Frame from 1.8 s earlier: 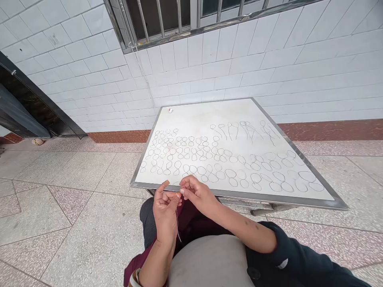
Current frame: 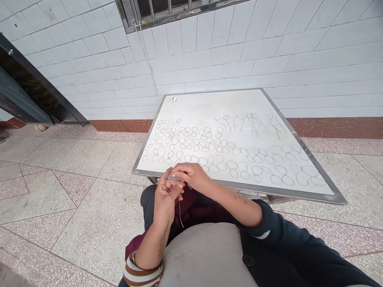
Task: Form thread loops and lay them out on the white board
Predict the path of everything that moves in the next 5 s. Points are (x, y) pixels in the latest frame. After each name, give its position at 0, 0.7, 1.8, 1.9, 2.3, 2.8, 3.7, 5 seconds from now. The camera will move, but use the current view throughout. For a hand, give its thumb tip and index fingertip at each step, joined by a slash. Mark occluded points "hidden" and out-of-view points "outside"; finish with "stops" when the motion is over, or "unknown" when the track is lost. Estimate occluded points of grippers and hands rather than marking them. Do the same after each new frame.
thin white thread: (180, 201) (166, 192) (160, 196) (165, 197) (178, 189) (179, 191) (181, 191) (187, 190)
left hand: (182, 183)/(173, 170) (162, 175)/(150, 166) (149, 173)/(137, 165) (156, 175)/(144, 165) (179, 179)/(163, 166) (182, 178)/(162, 165) (181, 182)/(165, 169) (189, 196)/(177, 177)
right hand: (172, 174)/(171, 180) (166, 191)/(170, 196) (176, 200)/(180, 205) (179, 186)/(179, 191) (176, 173)/(175, 177) (176, 177)/(176, 179) (178, 182)/(179, 181) (186, 176)/(188, 180)

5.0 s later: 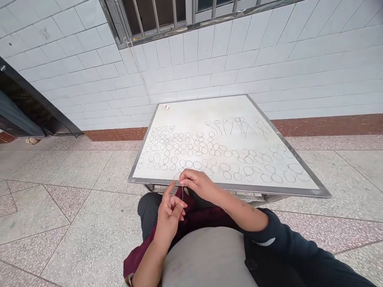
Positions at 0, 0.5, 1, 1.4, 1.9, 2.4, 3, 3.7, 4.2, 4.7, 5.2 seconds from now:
thin white thread: (183, 195) (179, 189) (176, 195) (175, 196) (175, 197) (176, 197) (177, 189) (185, 190) (184, 189) (174, 185) (169, 188)
left hand: (185, 201)/(173, 182) (181, 193)/(176, 179) (177, 187)/(173, 176) (177, 189)/(172, 177) (177, 192)/(173, 179) (178, 193)/(175, 181) (179, 193)/(174, 181) (187, 201)/(182, 187) (188, 200)/(181, 186) (170, 184)/(161, 173) (167, 186)/(156, 174)
right hand: (181, 181)/(183, 185) (179, 176)/(180, 178) (176, 183)/(177, 185) (175, 184)/(176, 187) (176, 184)/(175, 188) (176, 186)/(176, 190) (177, 176)/(172, 179) (181, 169)/(182, 173) (181, 178)/(181, 182) (177, 187)/(176, 192) (174, 189)/(172, 193)

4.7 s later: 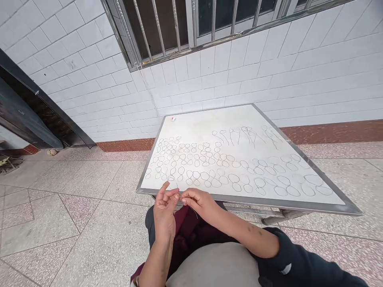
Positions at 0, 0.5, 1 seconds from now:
thin white thread: (180, 197) (175, 200) (162, 199)
left hand: (176, 195)/(168, 184) (173, 198)/(163, 185) (158, 193)/(147, 186)

